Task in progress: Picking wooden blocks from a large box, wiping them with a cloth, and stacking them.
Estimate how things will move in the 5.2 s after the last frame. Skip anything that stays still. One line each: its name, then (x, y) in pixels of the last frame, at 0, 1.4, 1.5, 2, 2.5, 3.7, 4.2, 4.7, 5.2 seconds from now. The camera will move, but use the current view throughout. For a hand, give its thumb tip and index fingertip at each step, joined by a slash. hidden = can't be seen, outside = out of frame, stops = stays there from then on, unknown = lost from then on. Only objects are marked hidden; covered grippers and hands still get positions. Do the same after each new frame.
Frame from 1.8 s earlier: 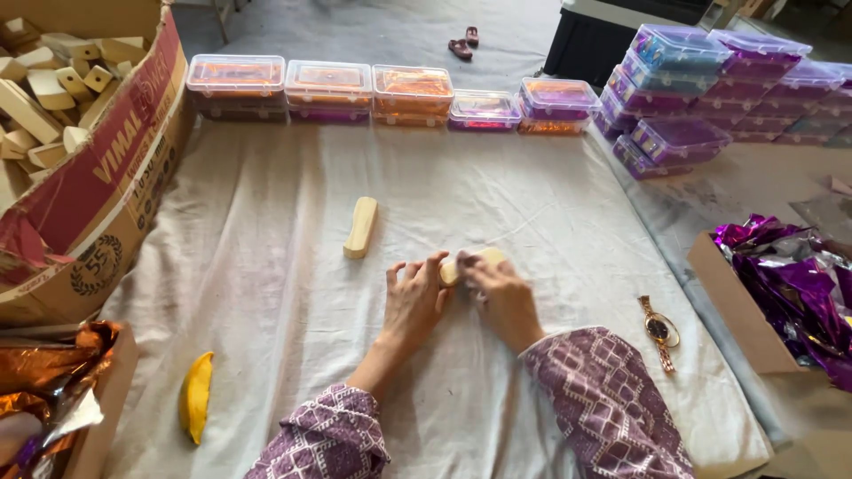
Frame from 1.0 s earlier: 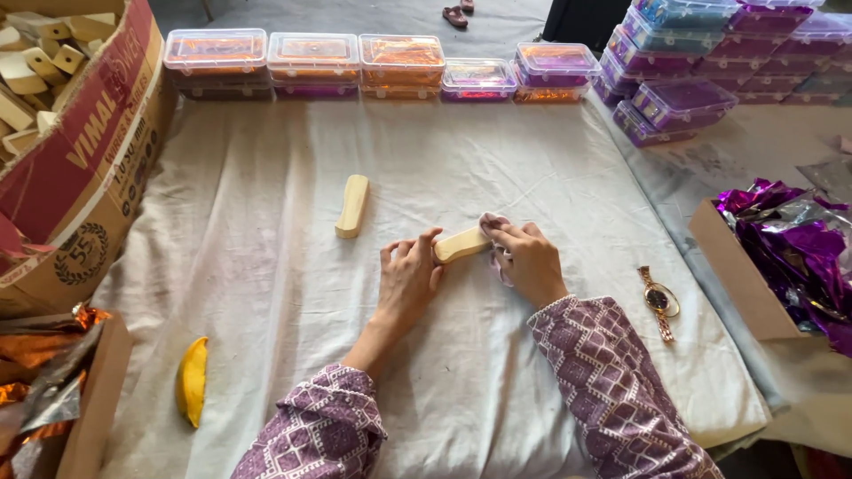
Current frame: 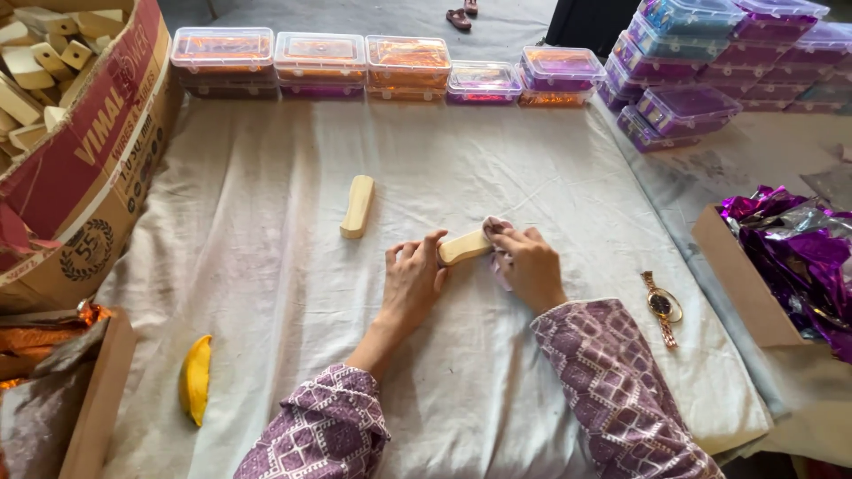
pink cloth: (497, 241) (445, 249) (473, 247) (480, 244) (481, 250) (476, 235) (472, 238) (465, 244) (457, 249)
left hand: (447, 272)/(443, 229) (442, 263)/(439, 228) (442, 262)/(439, 229) (450, 261)/(442, 239) (454, 266)/(444, 244) (446, 268)/(435, 241) stops
right hand: (497, 254)/(493, 237) (460, 277)/(448, 256) (472, 264)/(467, 244) (479, 257)/(475, 245) (477, 262)/(476, 247) (487, 258)/(477, 233) (492, 257)/(476, 233) (488, 257)/(475, 247) (474, 266)/(465, 254)

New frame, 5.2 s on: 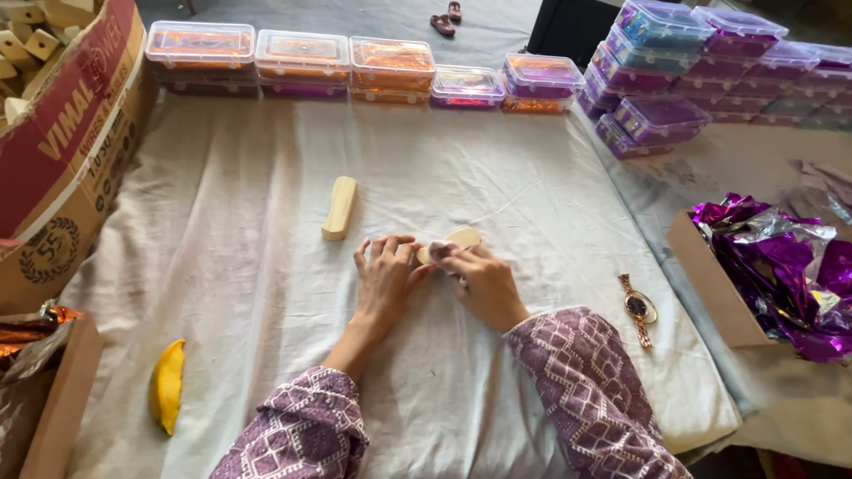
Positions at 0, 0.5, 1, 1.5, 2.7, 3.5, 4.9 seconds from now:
pink cloth: (441, 253) (432, 249) (428, 249) (446, 239) (481, 233) (451, 242) (474, 233)
left hand: (435, 267)/(419, 246) (428, 265)/(415, 243) (427, 262)/(416, 239) (433, 260)/(419, 236) (425, 262)/(423, 224) (428, 263)/(424, 233) (437, 269)/(425, 240)
right hand: (458, 270)/(448, 258) (449, 278)/(435, 255) (448, 281)/(428, 256) (465, 268)/(444, 247) (475, 248)/(473, 228) (460, 263)/(448, 242) (474, 257)/(467, 233)

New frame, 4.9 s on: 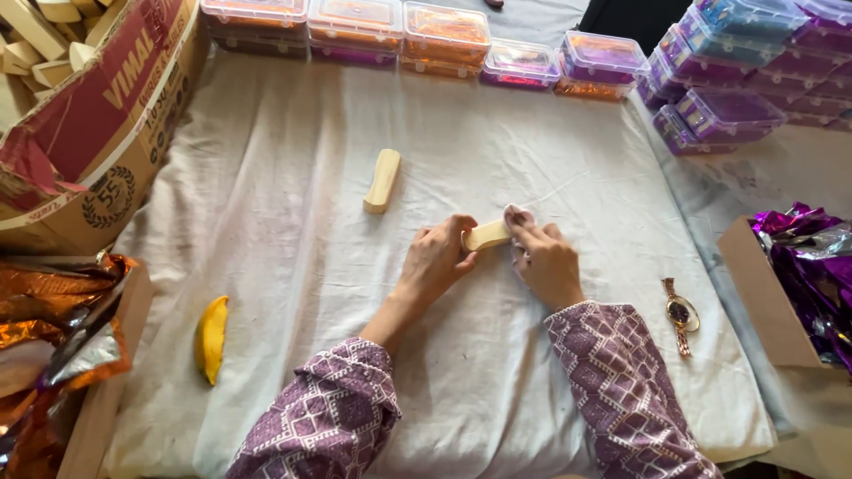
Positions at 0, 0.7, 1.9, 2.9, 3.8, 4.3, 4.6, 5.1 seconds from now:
pink cloth: (518, 222) (474, 238) (518, 221) (519, 243) (482, 230) (478, 235) (510, 228) (538, 229)
left hand: (477, 256)/(469, 225) (472, 251)/(470, 210) (456, 236)/(458, 215) (474, 260)/(472, 239) (459, 247)/(461, 209) (458, 238)/(457, 210) (459, 239)/(455, 211) (459, 238)/(454, 194)
right hand: (515, 247)/(511, 221) (485, 269)/(474, 242) (507, 242)/(505, 224) (515, 249)/(513, 227) (493, 259)/(484, 238) (482, 267)/(472, 232) (509, 249)/(507, 227) (535, 235)/(535, 219)

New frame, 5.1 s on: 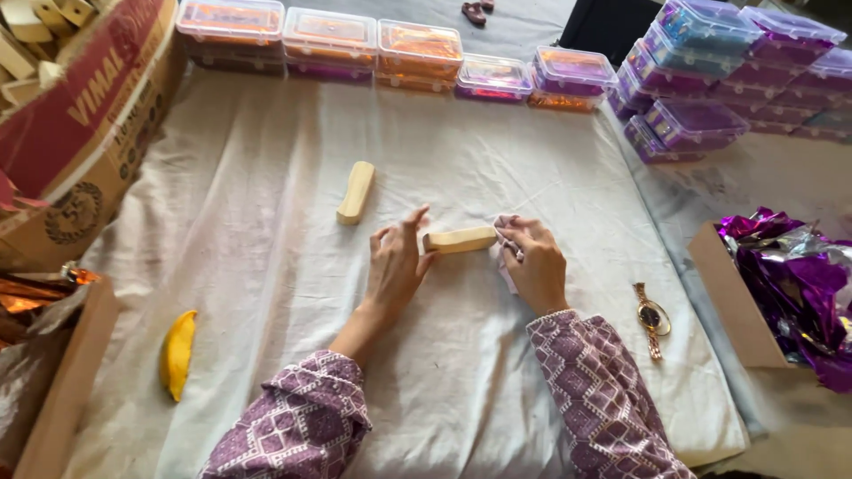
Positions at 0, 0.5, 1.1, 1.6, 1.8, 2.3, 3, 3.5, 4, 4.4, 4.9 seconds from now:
pink cloth: (507, 241) (471, 246) (212, 181) (218, 188) stops
curved wooden block: (355, 192) (355, 192) (355, 192) (361, 200) (380, 181) (457, 241) (454, 236) (456, 237) (456, 252) stops
left hand: (431, 250)/(425, 207) (461, 263)/(463, 234) (361, 213)/(337, 173) (360, 217)/(346, 197) (371, 208)/(358, 184) (428, 253)/(443, 225) (433, 254)/(429, 221) (434, 248)/(434, 217) (436, 262)/(433, 233) (432, 265)/(426, 226) (431, 257)/(421, 209)
right hand: (506, 246)/(505, 231) (462, 273)/(481, 219) (469, 260)/(492, 215) (479, 252)/(481, 237) (468, 256)/(470, 235) (472, 255)/(500, 208) (469, 254)/(469, 219) (463, 254)/(465, 219) (466, 265)/(463, 231) (465, 267)/(476, 220) (469, 263)/(484, 219)

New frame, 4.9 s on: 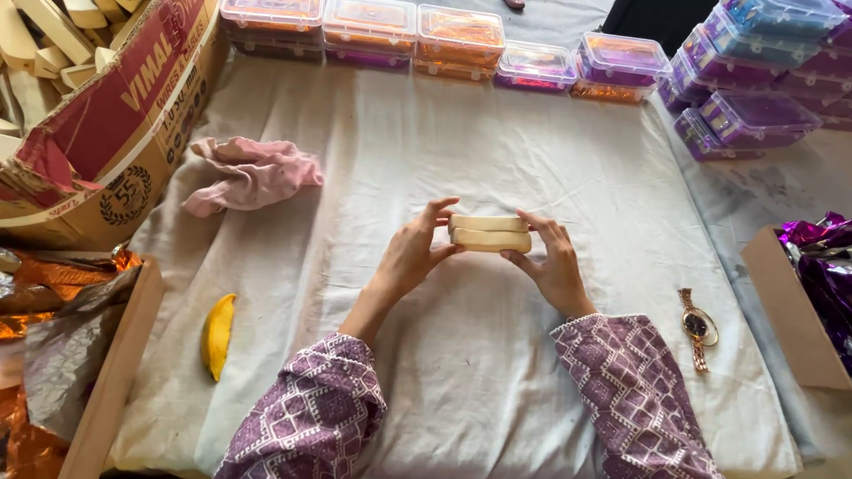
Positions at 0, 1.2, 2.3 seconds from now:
left hand: (463, 247)/(454, 198) (461, 246)/(453, 194) (456, 254)/(433, 200)

